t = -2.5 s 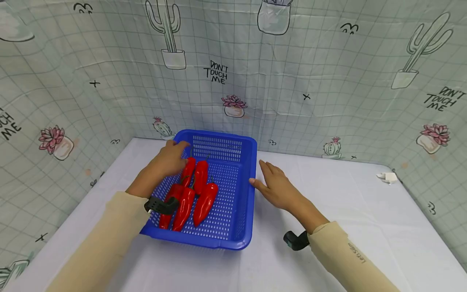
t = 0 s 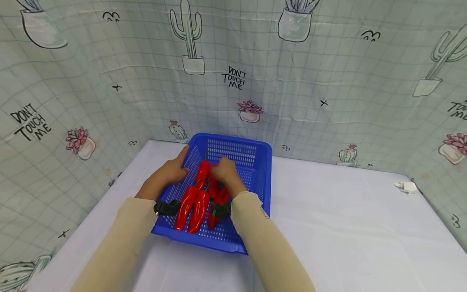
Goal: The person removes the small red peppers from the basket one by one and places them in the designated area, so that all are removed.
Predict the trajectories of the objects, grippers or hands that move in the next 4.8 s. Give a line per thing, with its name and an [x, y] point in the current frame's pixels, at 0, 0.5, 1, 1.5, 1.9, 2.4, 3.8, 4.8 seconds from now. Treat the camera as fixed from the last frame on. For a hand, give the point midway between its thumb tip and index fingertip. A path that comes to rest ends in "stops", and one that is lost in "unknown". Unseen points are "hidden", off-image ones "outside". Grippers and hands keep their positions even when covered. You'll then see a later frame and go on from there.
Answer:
small red pepper: [214, 182] [212, 182] [211, 184] [209, 178] [208, 168] [227, 160] [291, 189] [287, 197]
right hand: [218, 171] [214, 171] [212, 176] [211, 164] [209, 156] [229, 147] [296, 176] [306, 178]

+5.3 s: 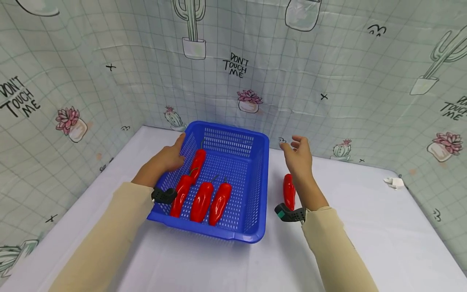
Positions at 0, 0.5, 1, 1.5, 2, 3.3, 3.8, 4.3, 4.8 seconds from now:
small red pepper: [197, 165] [197, 165] [197, 165] [197, 165] [196, 164] [206, 152] [222, 146] [237, 144] [257, 137]
right hand: [289, 139] [248, 125] [222, 130] [210, 147] [204, 152] [206, 140] [222, 133] [239, 131] [261, 125]

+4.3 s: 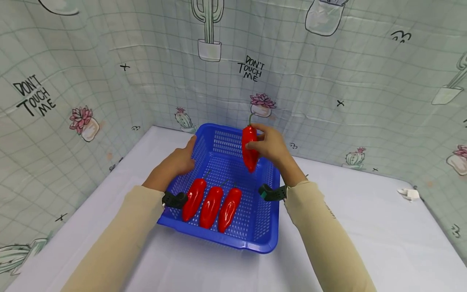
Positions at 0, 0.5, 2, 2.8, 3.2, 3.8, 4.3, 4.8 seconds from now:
small red pepper: [250, 148] [271, 142] [316, 181] [316, 196] [318, 201] stops
right hand: [251, 135] [274, 129] [317, 167] [318, 182] [318, 187] [324, 188] [326, 181] [299, 143]

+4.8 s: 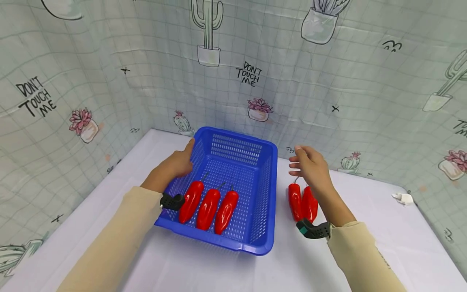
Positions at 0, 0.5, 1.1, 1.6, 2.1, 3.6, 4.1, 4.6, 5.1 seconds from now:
small red pepper: [191, 201] [191, 201] [191, 201] [191, 201] [189, 203] [226, 170] [276, 160] [303, 166] [324, 182]
right hand: [296, 146] [259, 145] [216, 147] [200, 168] [196, 182] [226, 153] [279, 142] [304, 146] [323, 162]

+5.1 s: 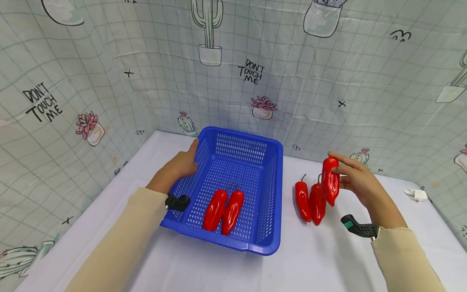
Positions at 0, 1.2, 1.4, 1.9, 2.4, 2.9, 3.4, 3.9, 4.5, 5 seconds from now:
small red pepper: [331, 180] [338, 200] stops
right hand: [329, 160] [337, 189] [339, 190] [352, 186] [336, 166] [274, 146] [228, 164] [221, 188] [217, 184] [218, 180]

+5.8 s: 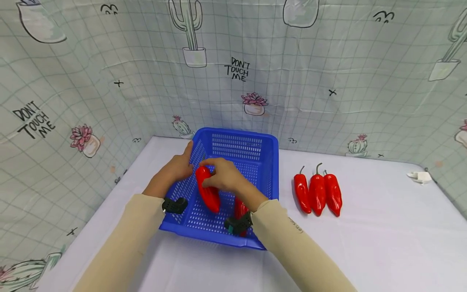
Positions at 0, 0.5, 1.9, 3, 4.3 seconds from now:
small red pepper: [208, 189] [221, 176] [311, 169] [348, 186] [347, 193]
right hand: [204, 173] [219, 162] [306, 152] [350, 173] [350, 187]

